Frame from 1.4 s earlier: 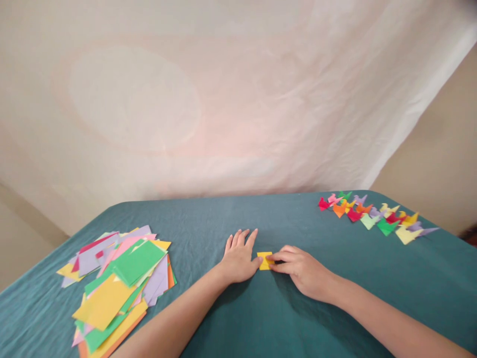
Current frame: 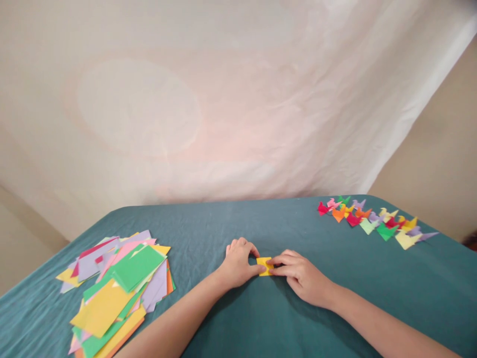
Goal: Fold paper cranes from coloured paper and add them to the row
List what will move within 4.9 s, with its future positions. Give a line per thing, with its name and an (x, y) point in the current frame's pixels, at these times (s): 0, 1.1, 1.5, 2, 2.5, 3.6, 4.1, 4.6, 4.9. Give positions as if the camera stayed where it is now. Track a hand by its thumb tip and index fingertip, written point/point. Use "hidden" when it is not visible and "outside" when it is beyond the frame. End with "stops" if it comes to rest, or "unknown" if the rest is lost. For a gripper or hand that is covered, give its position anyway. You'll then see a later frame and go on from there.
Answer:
folded yellow origami paper: (265, 266) (266, 265) (270, 259) (271, 256) (272, 260) (276, 253) (276, 253) (276, 251) (274, 254)
left hand: (265, 268)/(258, 257) (266, 270)/(260, 259) (270, 263)/(268, 246) (276, 262)/(269, 264) (274, 260)/(269, 268) (273, 261)/(272, 267) (272, 260)/(272, 265) (276, 262)/(271, 265) (274, 259)/(267, 267)
right hand: (288, 272)/(268, 276) (277, 267)/(276, 267) (277, 265)/(280, 270) (278, 263)/(283, 273) (277, 265)/(282, 275) (280, 256)/(286, 266) (281, 256)/(286, 266) (281, 256)/(285, 266) (280, 260)/(286, 269)

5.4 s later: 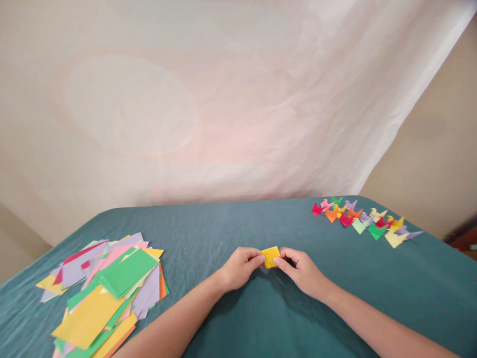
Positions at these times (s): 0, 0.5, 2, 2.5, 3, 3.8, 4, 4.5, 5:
left hand: (266, 257)/(266, 270) (269, 265)/(269, 259) (268, 271)/(266, 261) (265, 268)/(264, 270) (266, 266)/(265, 269) (262, 260)/(262, 265) (263, 261)/(266, 261) (281, 296)/(274, 267) (282, 302)/(273, 267)
right hand: (276, 260)/(280, 269) (275, 263)/(283, 273) (279, 261)/(279, 268) (277, 267)/(277, 272) (277, 266)/(276, 270) (275, 262)/(276, 266) (274, 262)/(276, 265) (275, 261)/(276, 264) (286, 264)/(273, 264)

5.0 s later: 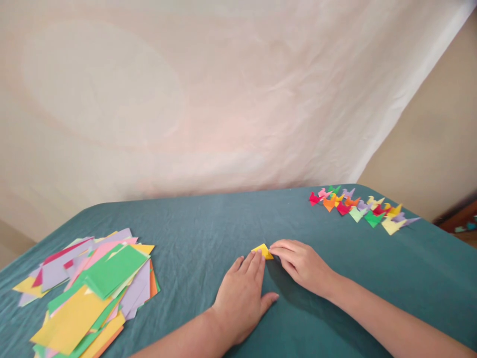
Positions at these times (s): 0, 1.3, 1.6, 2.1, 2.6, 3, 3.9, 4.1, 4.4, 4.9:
left hand: (278, 296)/(269, 260) (280, 296)/(272, 259) (281, 296)/(271, 260) (280, 295)/(271, 260) (275, 293)/(266, 262) (275, 293)/(266, 261) (275, 288)/(268, 262) (275, 286)/(268, 262) (273, 282)/(268, 261) (270, 277)/(267, 259)
right hand: (282, 257)/(269, 257) (280, 261)/(267, 260) (284, 258)/(271, 261) (279, 263)/(270, 261) (278, 264)/(270, 262) stops

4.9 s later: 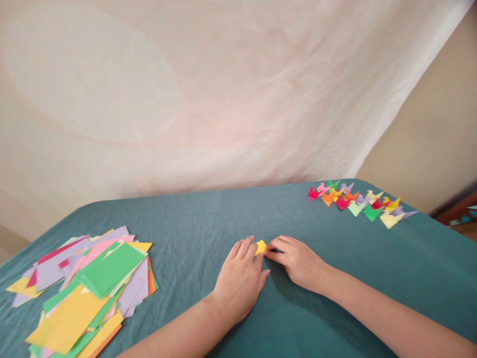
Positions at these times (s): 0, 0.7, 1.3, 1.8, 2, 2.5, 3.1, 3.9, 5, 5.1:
left hand: (269, 272)/(265, 254) (266, 270)/(260, 256) (259, 267)/(266, 256) (267, 275)/(265, 257) (268, 275)/(264, 259) (263, 272)/(261, 258) (258, 268)/(258, 255) (259, 269)/(257, 258) (254, 262)/(253, 257) (255, 258)/(252, 252)
right hand: (273, 259)/(262, 257) (273, 259)/(262, 258) (272, 259)/(262, 258) (273, 259)/(267, 259) (273, 260)/(269, 260) (275, 259)/(270, 260) (274, 253)/(259, 252) (276, 259)/(269, 260) (261, 250)/(262, 250) (259, 248)/(262, 248)

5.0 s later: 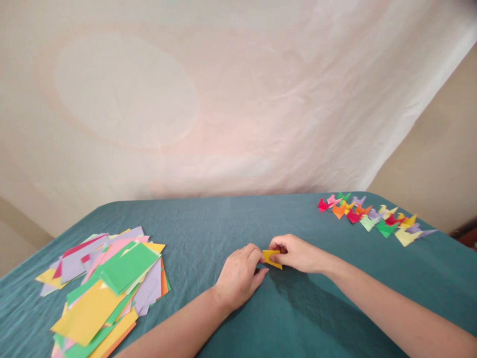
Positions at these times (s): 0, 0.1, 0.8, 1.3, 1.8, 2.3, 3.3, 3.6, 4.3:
left hand: (265, 270)/(264, 265) (265, 266)/(263, 260) (264, 259)/(259, 256) (266, 259)/(268, 267) (265, 258)/(259, 271) (266, 271)/(276, 266) (268, 278)/(275, 275) (261, 278)/(272, 276) (257, 275)/(269, 274)
right hand: (272, 258)/(272, 259) (270, 256)/(272, 257) (278, 250)/(274, 243) (275, 251)/(273, 246) (277, 250)/(278, 248) (279, 250)/(278, 252) (292, 259)/(277, 255) (284, 270)/(276, 267) (283, 269)/(279, 271)

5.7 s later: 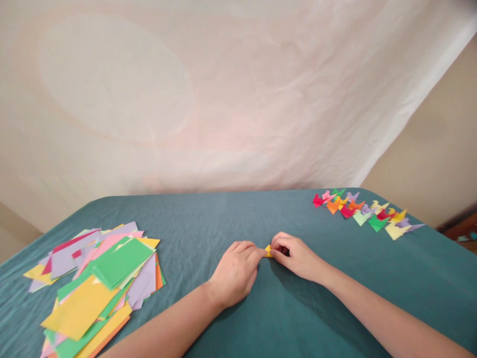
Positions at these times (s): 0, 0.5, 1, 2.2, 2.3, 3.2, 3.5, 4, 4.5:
left hand: (256, 265)/(270, 256) (258, 258)/(266, 248) (264, 267)/(273, 258) (276, 284)/(271, 257) stops
right hand: (273, 251)/(274, 258) (274, 251)/(275, 256) (273, 251)/(275, 257) (274, 248)/(274, 248) (277, 247)/(272, 248) (279, 268)/(268, 254) stops

